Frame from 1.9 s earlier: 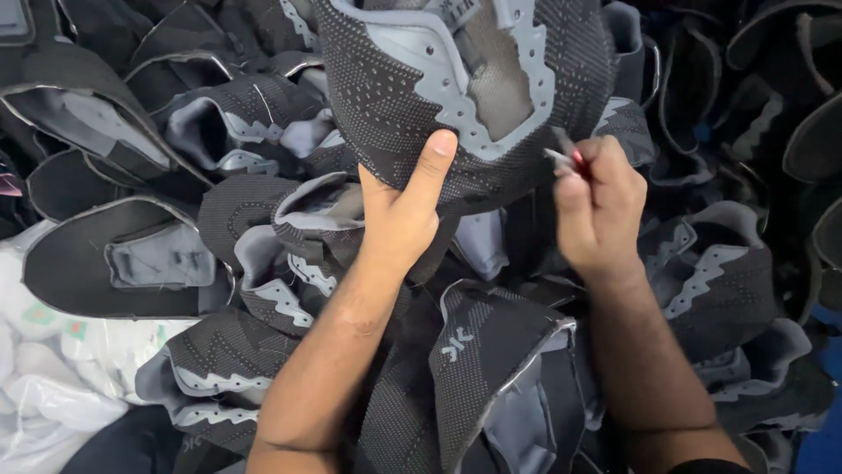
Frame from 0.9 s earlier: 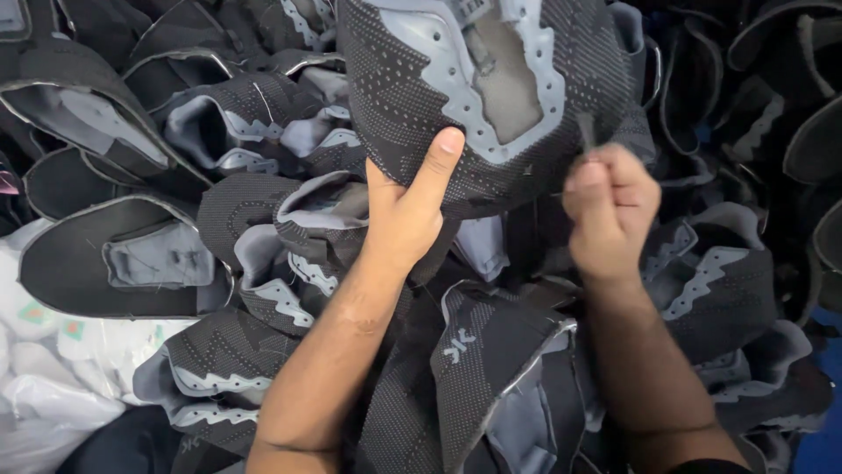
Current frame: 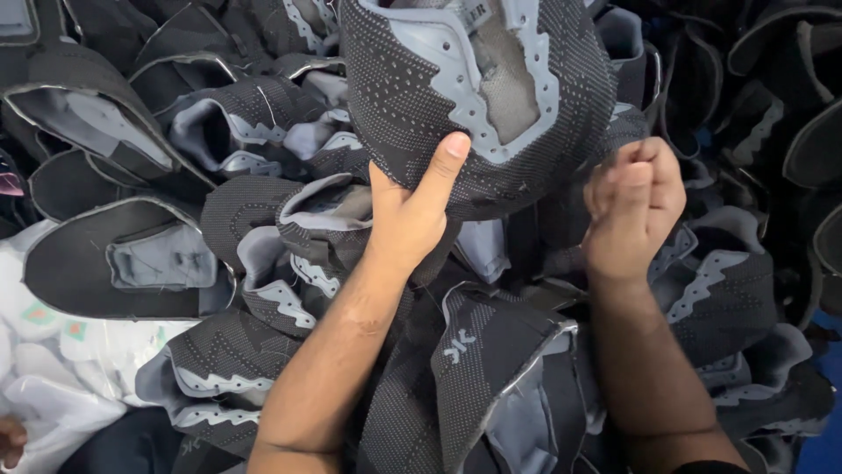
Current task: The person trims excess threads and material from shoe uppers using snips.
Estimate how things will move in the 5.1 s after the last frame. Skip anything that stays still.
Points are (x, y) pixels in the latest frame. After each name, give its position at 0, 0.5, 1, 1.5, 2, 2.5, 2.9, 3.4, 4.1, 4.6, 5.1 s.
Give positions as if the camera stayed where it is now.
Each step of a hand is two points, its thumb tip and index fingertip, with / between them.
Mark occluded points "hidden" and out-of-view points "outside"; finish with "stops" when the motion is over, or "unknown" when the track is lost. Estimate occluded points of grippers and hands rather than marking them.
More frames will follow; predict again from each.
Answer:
red-handled thread snips: (584, 154) (580, 160) (609, 160) (623, 128) (660, 118) (608, 132) (554, 158) (570, 154) (658, 126) (627, 138) (629, 142)
black and grey knit shoe upper: (479, 99) (407, 77) (441, 86) (430, 63) (409, 70) (444, 86) (407, 66) (451, 63) (430, 64) (331, 181) (331, 181)
left hand: (458, 141)/(453, 115) (369, 129)/(410, 107) (362, 118)/(415, 93) (340, 147)/(377, 95) (319, 167)/(328, 123) (377, 196)/(398, 140) (326, 173)/(327, 122) (355, 173)/(357, 144) (415, 179)/(392, 95) (518, 186)/(522, 131) (516, 168)/(512, 109)
right hand: (629, 165)/(615, 171) (551, 152)/(563, 104) (576, 151)/(573, 133) (630, 141)/(574, 148) (606, 120)/(604, 123) (568, 145)/(559, 144) (576, 140)/(549, 160) (574, 176)/(560, 172) (676, 138)/(620, 161) (599, 146)/(590, 166) (604, 148)/(598, 166)

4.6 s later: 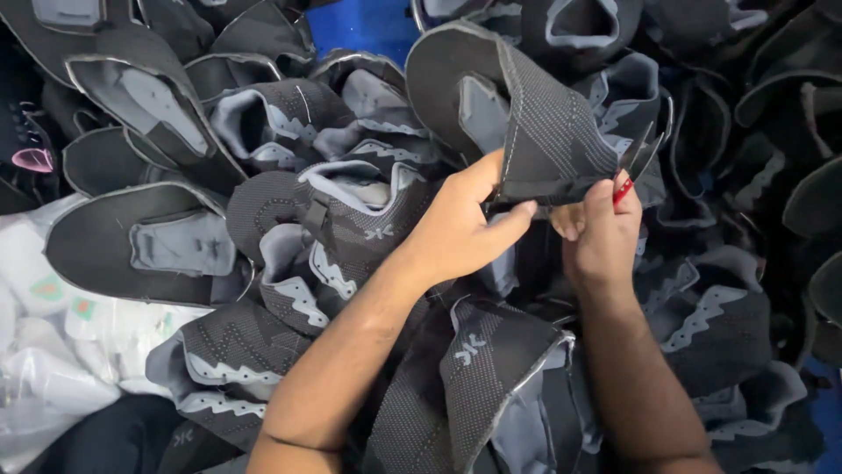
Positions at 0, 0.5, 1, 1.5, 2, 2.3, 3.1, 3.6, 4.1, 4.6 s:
red-handled thread snips: (631, 175) (632, 179) (647, 177) (676, 186) (706, 193) (604, 220) (604, 185) (604, 185) (602, 188) (581, 190)
black and grey knit shoe upper: (516, 121) (525, 123) (535, 128) (561, 149) (594, 164) (533, 147) (518, 114) (523, 126) (533, 131) (512, 124)
left hand: (532, 207)/(541, 158) (533, 190)/(536, 137) (525, 194)/(519, 185) (498, 174)/(511, 131) (509, 185)/(497, 138) (520, 190)/(494, 119) (504, 185)/(464, 87) (506, 199)/(476, 96) (519, 212)/(506, 101) (501, 186)/(466, 80)
right hand: (606, 180)/(595, 198) (609, 183)/(602, 199) (624, 181)/(609, 202) (665, 219)/(651, 194) (636, 199)/(642, 198) (572, 207)/(577, 203) (593, 189)/(603, 191) (582, 188)/(603, 190) (591, 186)/(599, 198) (576, 197)/(583, 202)

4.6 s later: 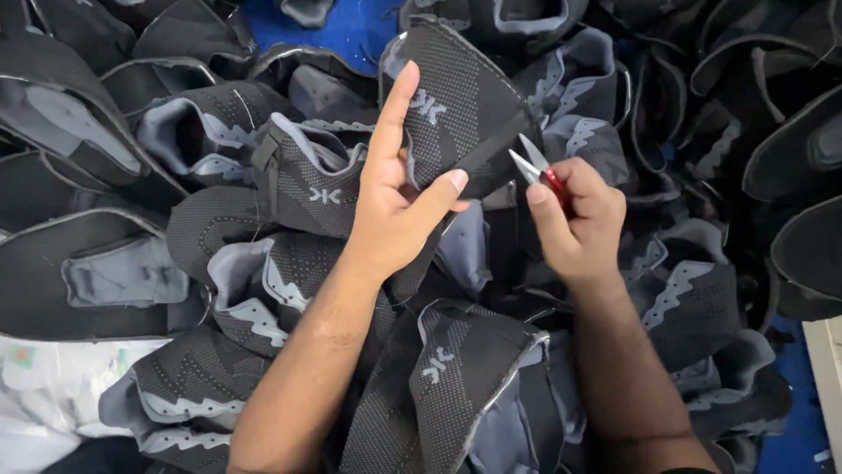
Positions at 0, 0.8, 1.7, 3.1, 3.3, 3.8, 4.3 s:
red-handled thread snips: (545, 175) (615, 165) (542, 177) (542, 181) (530, 185) (574, 161) (565, 164)
left hand: (459, 180)/(409, 68) (458, 180)/(412, 76) (466, 191)/(415, 79) (468, 196)/(428, 92) (477, 207)/(449, 99) (467, 198)/(435, 101) (442, 178)/(401, 87)
right hand: (541, 183)/(549, 187) (592, 176)/(582, 182) (523, 190)/(540, 194) (527, 193)/(540, 198) (516, 194)/(535, 202) (567, 184)/(559, 196) (557, 177)/(556, 191)

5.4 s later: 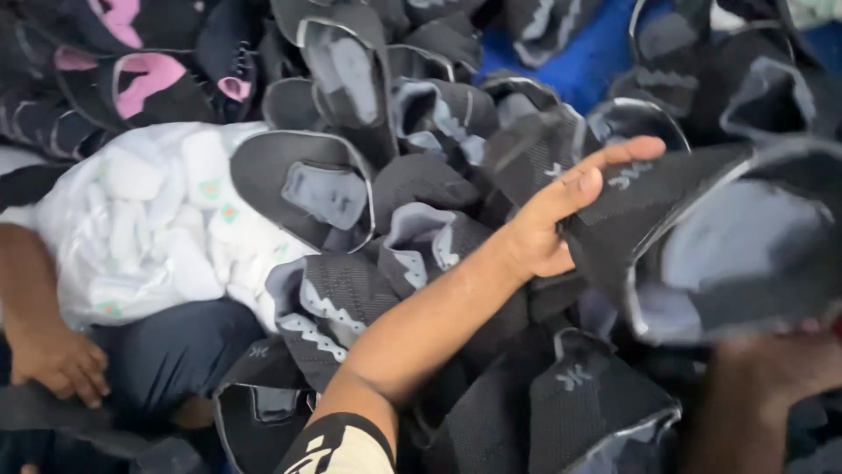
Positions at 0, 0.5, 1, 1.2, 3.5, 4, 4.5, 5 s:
red-handled thread snips: hidden hidden hidden (773, 245) (787, 308) outside (684, 274) (607, 278)
black and grey knit shoe upper: (704, 237) (665, 144) (628, 215) (616, 201) (697, 157) stops
black and grey knit shoe upper: hidden hidden hidden hidden hidden (629, 93) (606, 107) (632, 135)
left hand: (593, 178)/(642, 163) (593, 155)/(567, 119) (649, 265)/(622, 182) (630, 238)/(617, 199) (614, 199)/(623, 120) (579, 110)/(600, 74) (572, 103)/(592, 84) (598, 113)/(621, 107)
right hand: (838, 323)/(811, 340) outside/(817, 313) (816, 250)/(791, 273) (745, 245)/(735, 281) (817, 319)/(805, 232) (804, 272)/(777, 260) (701, 266)/(655, 275) (628, 282)/(610, 303)

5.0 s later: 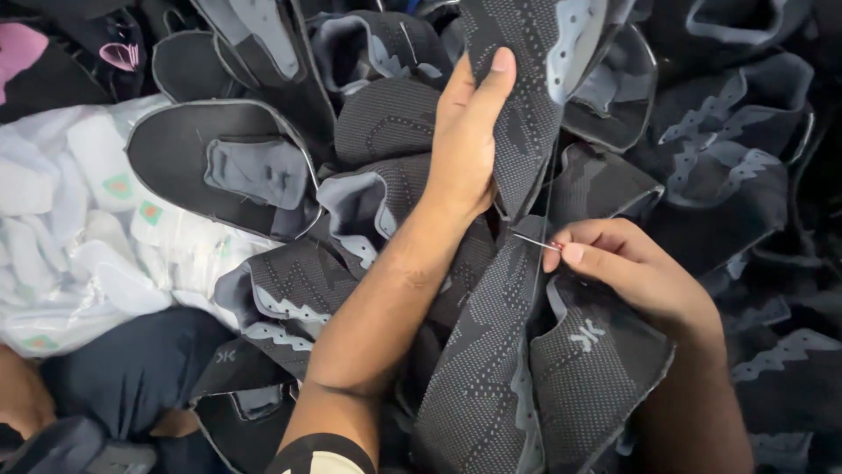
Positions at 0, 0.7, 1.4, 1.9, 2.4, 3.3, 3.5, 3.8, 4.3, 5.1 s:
red-handled thread snips: (546, 245) (546, 246) (527, 282) hidden hidden (534, 173) (534, 164) (516, 157) (521, 149) hidden
black and grey knit shoe upper: (542, 79) (532, 96) (487, 88) (684, 125) (667, 126) (528, 53) (533, 55) (541, 63) (422, 65) (671, 135)
left hand: (498, 60)/(524, 46) (498, 66)/(520, 60) (439, 61)/(458, 54) (675, 250)/(727, 178) (559, 200)/(584, 122) (474, 52)/(478, 23) (477, 52)/(485, 26) (501, 75)/(475, 41) (377, 58)/(409, 41) (610, 208)/(646, 129)
right hand: (568, 247)/(554, 270) (570, 259)/(565, 279) (555, 290)/(558, 308) (777, 229)/(686, 163) (753, 180)/(680, 163) (530, 186)/(552, 203) (528, 177)/(551, 194) (522, 174)/(530, 192) (518, 166)/(539, 179) (713, 198)/(657, 197)

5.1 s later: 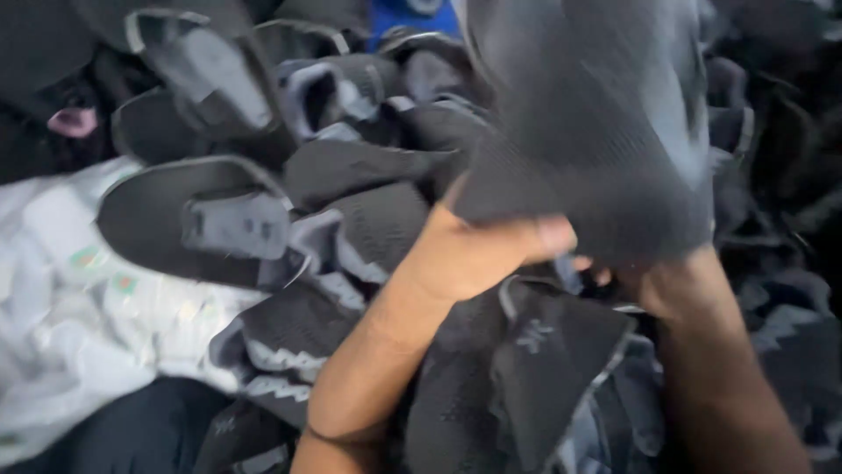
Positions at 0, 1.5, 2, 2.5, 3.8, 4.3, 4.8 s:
red-handled thread snips: hidden (642, 211) (614, 213) (621, 220) (708, 194) (758, 217) (735, 223)
black and grey knit shoe upper: (592, 132) (570, 136) (599, 153) (595, 145) (574, 148) (635, 173) (615, 173)
left hand: (519, 210)/(539, 135) (534, 158)/(534, 127) (560, 180)/(570, 162) (555, 179)/(561, 158) (523, 159)/(533, 121) (571, 213)/(588, 181) (527, 180)/(556, 171)
right hand: (656, 184)/(607, 188) (631, 228)/(628, 236) (624, 232)/(605, 253) (603, 230)/(620, 237) (739, 207)/(688, 191) (699, 215)/(706, 171) (693, 225)/(660, 188)

